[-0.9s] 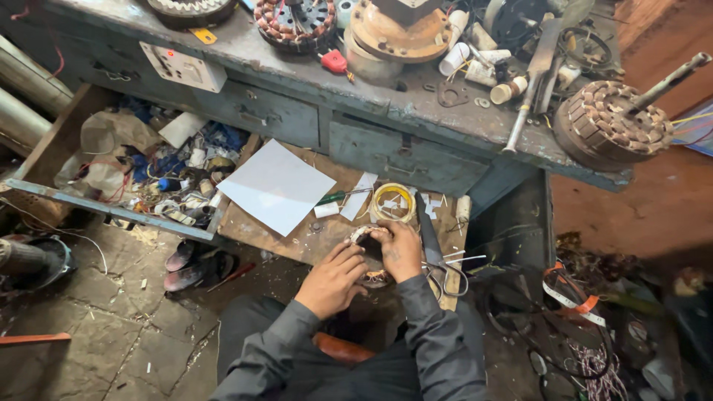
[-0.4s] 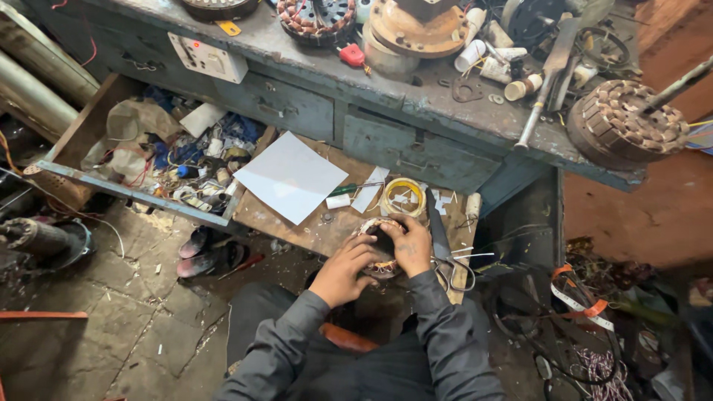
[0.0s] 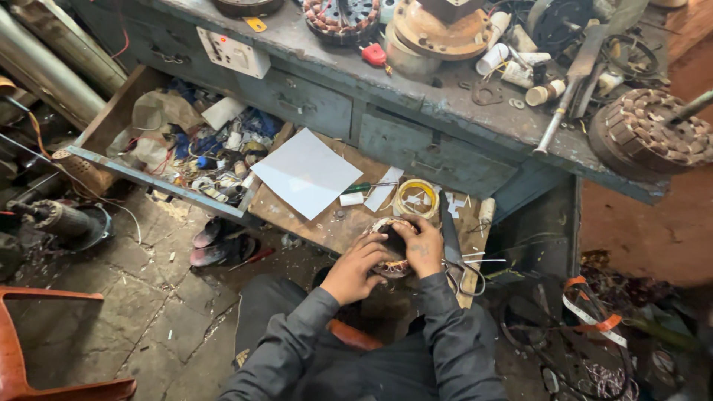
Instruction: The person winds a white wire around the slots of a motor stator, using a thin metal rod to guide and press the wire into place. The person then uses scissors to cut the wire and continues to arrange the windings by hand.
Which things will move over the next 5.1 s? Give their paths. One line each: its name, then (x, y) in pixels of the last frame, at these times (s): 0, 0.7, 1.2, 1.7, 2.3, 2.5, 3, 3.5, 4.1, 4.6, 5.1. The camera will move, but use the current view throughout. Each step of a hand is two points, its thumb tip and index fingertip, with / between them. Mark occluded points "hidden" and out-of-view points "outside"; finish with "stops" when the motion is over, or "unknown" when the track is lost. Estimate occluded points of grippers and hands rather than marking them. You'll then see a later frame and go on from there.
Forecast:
ring-shaped motor stator with copper windings: (390, 247) (390, 247) (390, 247) (393, 245) (390, 242) (391, 245) (395, 245) (393, 249) (385, 240) (382, 240) (370, 241)
left hand: (381, 282)/(390, 261) (382, 280)/(391, 259) (382, 280)/(391, 259) (392, 279)/(392, 260) (387, 278)/(398, 257) (389, 280)/(398, 256) (361, 269)/(380, 250) (365, 274)/(382, 252) (378, 272)/(384, 252) (390, 277)/(391, 251) (326, 236)/(351, 221)
right hand: (397, 225)/(404, 216) (396, 225)/(403, 216) (397, 224)/(404, 216) (388, 225)/(402, 218) (389, 220)/(401, 218) (387, 222)/(401, 217) (405, 231)/(417, 226) (407, 235)/(415, 226) (402, 230)/(410, 236) (414, 277)/(424, 266) (371, 299)/(387, 278)

